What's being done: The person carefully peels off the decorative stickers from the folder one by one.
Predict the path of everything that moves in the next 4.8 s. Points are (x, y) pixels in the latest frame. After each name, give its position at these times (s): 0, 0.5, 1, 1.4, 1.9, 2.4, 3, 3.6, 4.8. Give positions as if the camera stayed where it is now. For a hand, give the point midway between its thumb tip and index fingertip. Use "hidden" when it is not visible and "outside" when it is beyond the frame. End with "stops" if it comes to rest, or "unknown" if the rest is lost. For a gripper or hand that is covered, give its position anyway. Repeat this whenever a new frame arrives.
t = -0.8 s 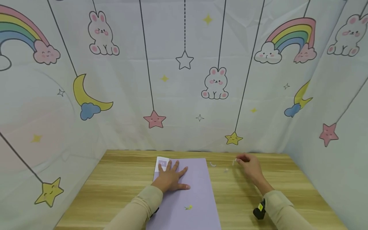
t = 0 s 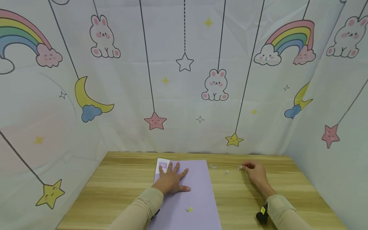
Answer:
right hand: (238, 165) (236, 167) (235, 167) (235, 167) (235, 167) (232, 164) (221, 162) (212, 170) (195, 186)

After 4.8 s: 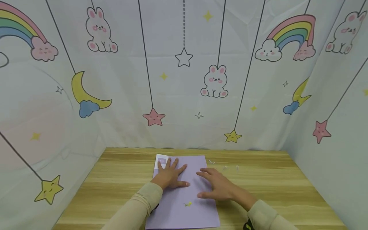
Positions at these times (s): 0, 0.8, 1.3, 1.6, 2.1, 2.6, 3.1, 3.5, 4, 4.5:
right hand: (194, 182) (189, 195) (187, 200) (186, 201) (187, 202) (187, 202) (188, 202) (188, 200) (187, 201) (189, 197)

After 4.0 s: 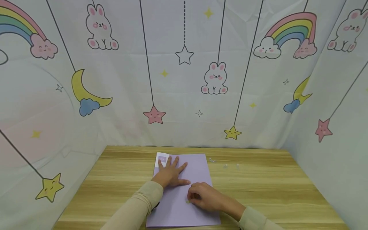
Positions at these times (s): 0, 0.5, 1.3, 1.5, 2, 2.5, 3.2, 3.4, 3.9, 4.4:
yellow flower sticker: (188, 201) (190, 198) (194, 193) (195, 189) (200, 180) (210, 166) (228, 157) (232, 157) (239, 158) (244, 162)
right hand: (187, 199) (189, 195) (191, 191) (192, 187) (197, 178) (206, 164) (225, 155) (229, 155) (236, 156) (241, 160)

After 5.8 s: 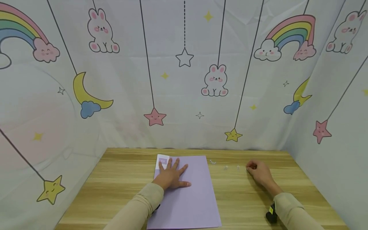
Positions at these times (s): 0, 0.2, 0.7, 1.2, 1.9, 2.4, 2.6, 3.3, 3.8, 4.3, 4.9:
right hand: (243, 167) (242, 167) (243, 167) (244, 167) (244, 166) (238, 162) (234, 161) (220, 161) unknown

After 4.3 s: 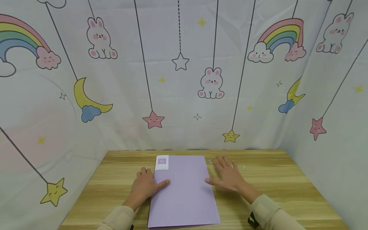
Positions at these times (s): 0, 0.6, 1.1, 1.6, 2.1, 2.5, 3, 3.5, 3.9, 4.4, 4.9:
lilac plastic folder: (183, 189) (183, 189) (183, 189) (183, 189) (177, 190) (164, 186) (162, 176) (167, 163) (171, 157) (178, 149) (181, 157)
left hand: (156, 177) (158, 180) (159, 180) (158, 177) (152, 177) (145, 165) (150, 150) (154, 140) (159, 139) (166, 142) (177, 155)
right hand: (205, 168) (194, 180) (192, 185) (192, 186) (188, 188) (182, 191) (181, 183) (187, 168) (190, 161) (196, 151) (209, 142)

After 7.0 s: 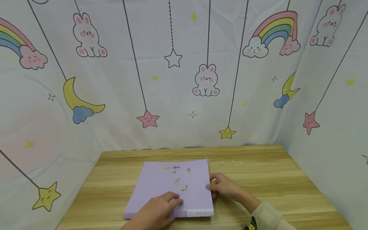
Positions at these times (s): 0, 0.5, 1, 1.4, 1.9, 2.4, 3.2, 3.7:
left hand: (177, 208) (175, 213) (175, 214) (176, 215) (174, 184) (175, 168) (173, 172) (170, 173)
right hand: (203, 184) (204, 190) (204, 190) (204, 190) (204, 190) (204, 189) (189, 172) (188, 172)

